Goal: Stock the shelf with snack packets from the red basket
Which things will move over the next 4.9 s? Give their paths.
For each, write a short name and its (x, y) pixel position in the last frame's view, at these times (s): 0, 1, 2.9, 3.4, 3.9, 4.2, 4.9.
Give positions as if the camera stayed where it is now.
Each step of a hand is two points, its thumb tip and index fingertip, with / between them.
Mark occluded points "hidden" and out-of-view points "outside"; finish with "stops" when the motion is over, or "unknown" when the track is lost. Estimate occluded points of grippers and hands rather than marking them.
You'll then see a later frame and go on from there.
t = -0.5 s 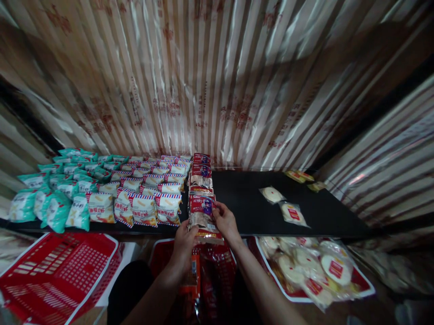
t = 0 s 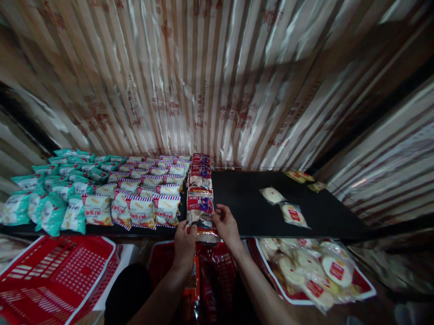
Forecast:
red and silver snack packet: hidden hidden hidden hidden (200, 261) (201, 258) (206, 249)

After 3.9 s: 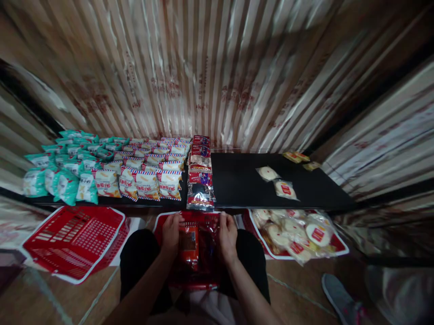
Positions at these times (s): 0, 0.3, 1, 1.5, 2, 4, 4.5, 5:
red and silver snack packet: (200, 226) (201, 222) (206, 214) (204, 183) (202, 182) (200, 178) stops
left hand: (179, 214)/(184, 219) (193, 206)/(191, 212) (194, 237)/(190, 246) (194, 191)/(195, 197) (191, 193)/(193, 199) (183, 274)/(180, 280) unknown
right hand: (223, 215)/(216, 218) (213, 208)/(213, 211) (214, 214)/(213, 211) (212, 174)/(209, 175) (213, 181)/(214, 175) (192, 265)/(185, 267) (192, 275)/(188, 275) (189, 277)/(185, 268)

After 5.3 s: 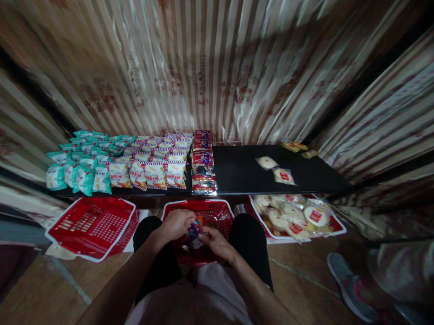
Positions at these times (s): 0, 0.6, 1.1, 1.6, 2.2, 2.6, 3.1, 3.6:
red and silver snack packet: (194, 233) (207, 215) (218, 210) (229, 199) (219, 180) (208, 172) stops
left hand: (194, 219)/(195, 224) (203, 220)/(205, 212) (212, 210)/(212, 204) (222, 205)/(214, 192) (212, 186)/(204, 174) (200, 174)/(197, 164) stops
right hand: (197, 236)/(196, 239) (216, 215)/(212, 215) (226, 205)/(220, 205) unknown

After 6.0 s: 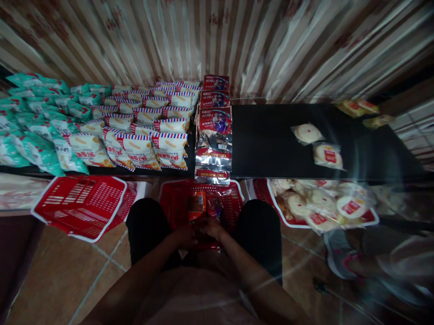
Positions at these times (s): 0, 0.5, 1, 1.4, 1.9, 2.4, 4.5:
red and silver snack packet: hidden (202, 221) (191, 244) (199, 274) (257, 286) (259, 280) (218, 91)
left hand: (197, 244)/(195, 242) (196, 214)/(203, 218) (187, 225)/(192, 231) (198, 265)/(208, 253) unknown
right hand: (200, 229)/(195, 224) (209, 226)/(210, 203) (204, 272)/(179, 266) (233, 268)/(224, 258) (284, 291)/(259, 247) (304, 308)/(267, 249) (229, 82)/(225, 78)

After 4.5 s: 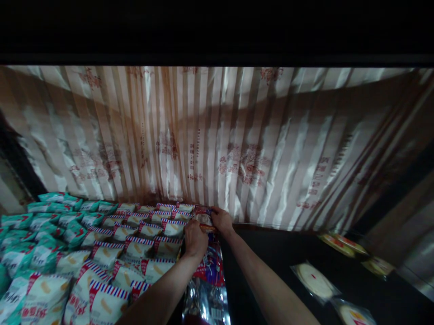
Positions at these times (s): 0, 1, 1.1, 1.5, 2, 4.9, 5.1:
left hand: (198, 229)/(202, 225) (198, 231)/(201, 230) (198, 231)/(201, 230) (199, 230)/(203, 229) (210, 239)/(214, 234) outside outside
right hand: (213, 214)/(209, 208) (206, 215)/(204, 212) (206, 215)/(205, 212) (205, 215)/(203, 210) (216, 226)/(211, 224) outside outside

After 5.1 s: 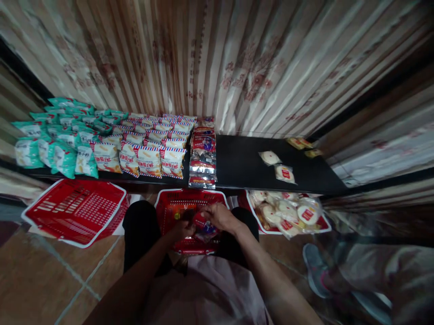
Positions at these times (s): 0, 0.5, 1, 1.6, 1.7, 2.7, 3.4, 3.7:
red and silver snack packet: (204, 227) (216, 214) (225, 196) hidden hidden (227, 165) stops
left hand: (197, 229)/(196, 230) (205, 220)/(199, 224) (215, 202)/(213, 198) (209, 148)/(201, 140) (208, 147)/(199, 139) (206, 147)/(199, 138) (208, 146)/(201, 138) (204, 136)/(200, 131)
right hand: (204, 214)/(203, 220) (235, 203)/(231, 198) (237, 185)/(233, 179) unknown

